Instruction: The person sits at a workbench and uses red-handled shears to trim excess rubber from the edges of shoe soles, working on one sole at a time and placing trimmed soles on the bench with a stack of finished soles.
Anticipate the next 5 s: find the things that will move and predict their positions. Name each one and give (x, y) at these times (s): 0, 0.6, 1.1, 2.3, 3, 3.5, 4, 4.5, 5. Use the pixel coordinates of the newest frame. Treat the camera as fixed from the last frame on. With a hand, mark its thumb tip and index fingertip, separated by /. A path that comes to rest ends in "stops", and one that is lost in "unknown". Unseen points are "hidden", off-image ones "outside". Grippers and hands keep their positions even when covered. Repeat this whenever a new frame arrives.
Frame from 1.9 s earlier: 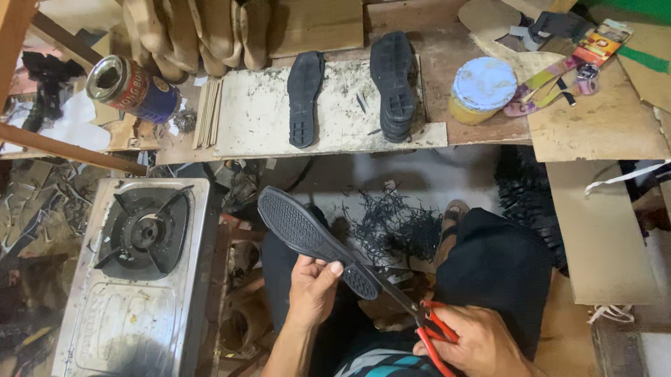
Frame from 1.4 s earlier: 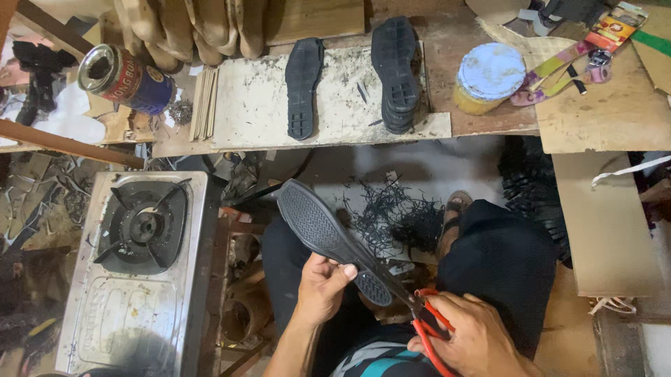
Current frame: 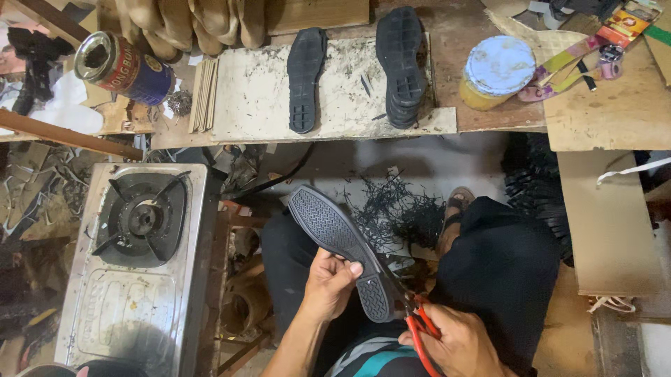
red-handled shears: (412, 310) (412, 311) (424, 301) (416, 294) (432, 292) (416, 284) (436, 301) (440, 278) (439, 258)
black rubber shoe sole: (342, 245) (358, 257) (360, 259) (361, 268) (355, 257) (362, 272) (358, 279) (386, 303) (395, 251)
left hand: (360, 268)/(353, 236) (370, 283)/(367, 252) (373, 284)/(369, 254) (356, 268)/(357, 240) (347, 256)/(352, 236) (356, 270)/(366, 254) (354, 278)/(364, 268) (383, 304)/(399, 285) (373, 272)/(396, 261)
right hand: (404, 338)/(412, 307) (407, 331)/(412, 301) (416, 332)/(412, 308) (405, 320)/(416, 289) (422, 320)/(425, 292) (408, 318)/(418, 277) (425, 332)/(435, 295) (427, 316)/(428, 288) (418, 286)/(421, 264)

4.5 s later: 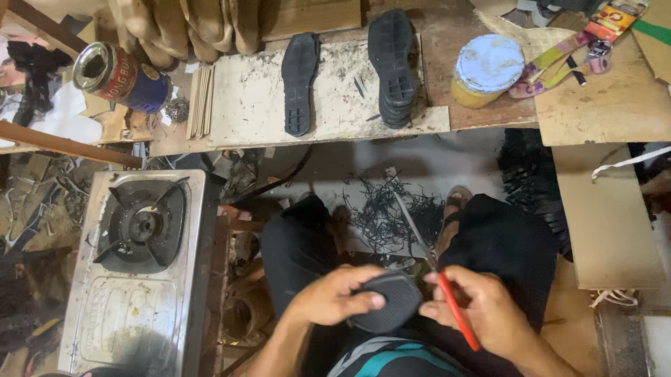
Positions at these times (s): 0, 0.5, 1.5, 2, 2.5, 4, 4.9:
red-handled shears: (438, 274) (437, 255) (418, 288) (419, 294) (423, 307) (413, 307) (410, 303)
black rubber shoe sole: (386, 302) (394, 250) (329, 235) (334, 238) (327, 239) (350, 268) (365, 279)
left hand: (382, 302)/(398, 283) (372, 271)/(395, 259) (331, 250)/(322, 224) (342, 259)/(335, 229) (324, 248)/(327, 229) (347, 262)/(345, 238) (366, 270)/(365, 249)
right hand: (426, 313)/(427, 285) (417, 284)/(419, 262) (404, 315)/(421, 282) (410, 325)/(419, 289) (418, 340)/(425, 319) (409, 327)/(412, 311) (402, 330)/(401, 302)

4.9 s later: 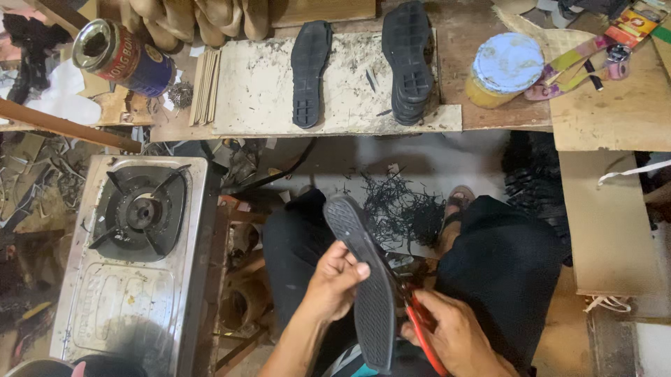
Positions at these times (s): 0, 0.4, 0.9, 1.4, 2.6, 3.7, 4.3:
red-handled shears: (410, 302) (409, 302) (408, 296) (400, 275) (429, 300) (424, 279) (466, 274)
black rubber shoe sole: (367, 276) (378, 287) (357, 254) (367, 257) (366, 273) (339, 280) (353, 122)
left hand: (368, 267)/(368, 246) (376, 280)/(379, 254) (338, 239)/(347, 222) (349, 248)/(359, 244) (355, 275)/(365, 262) (336, 234)/(365, 218) (342, 133)/(333, 115)
right hand: (401, 329)/(401, 300) (405, 306)/(406, 298) (401, 321)/(409, 304) (385, 293)/(398, 272) (421, 335)/(430, 295) (413, 304)/(431, 274) (455, 288)/(474, 265)

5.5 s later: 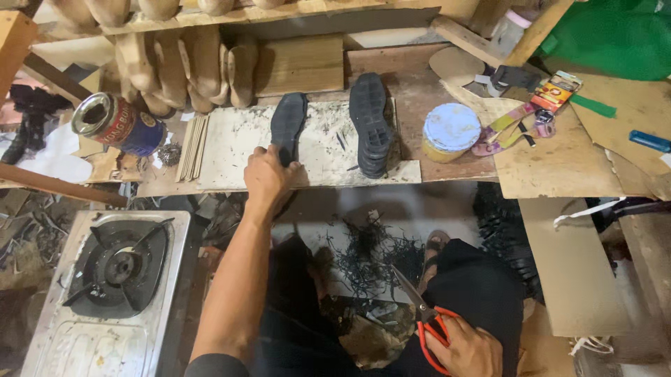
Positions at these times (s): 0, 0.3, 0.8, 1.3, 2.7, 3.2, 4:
red-handled shears: (427, 315) (428, 314) (412, 337) (392, 338) (387, 347) (387, 351) (391, 340)
black rubber shoe sole: (286, 128) (277, 138) (306, 244) (299, 265) (317, 287) (316, 288) (320, 294)
left hand: (298, 162)/(280, 144) (261, 162)/(274, 156) (324, 269)/(321, 252) (322, 293)/(316, 268) (335, 309)/(333, 287) (332, 310)/(329, 284) (324, 298)/(325, 281)
right hand: (422, 332)/(438, 305) (423, 331)/(440, 304) (402, 357)/(409, 325) (384, 367)/(393, 326) outside/(388, 342) outside/(385, 350) (382, 367)/(392, 344)

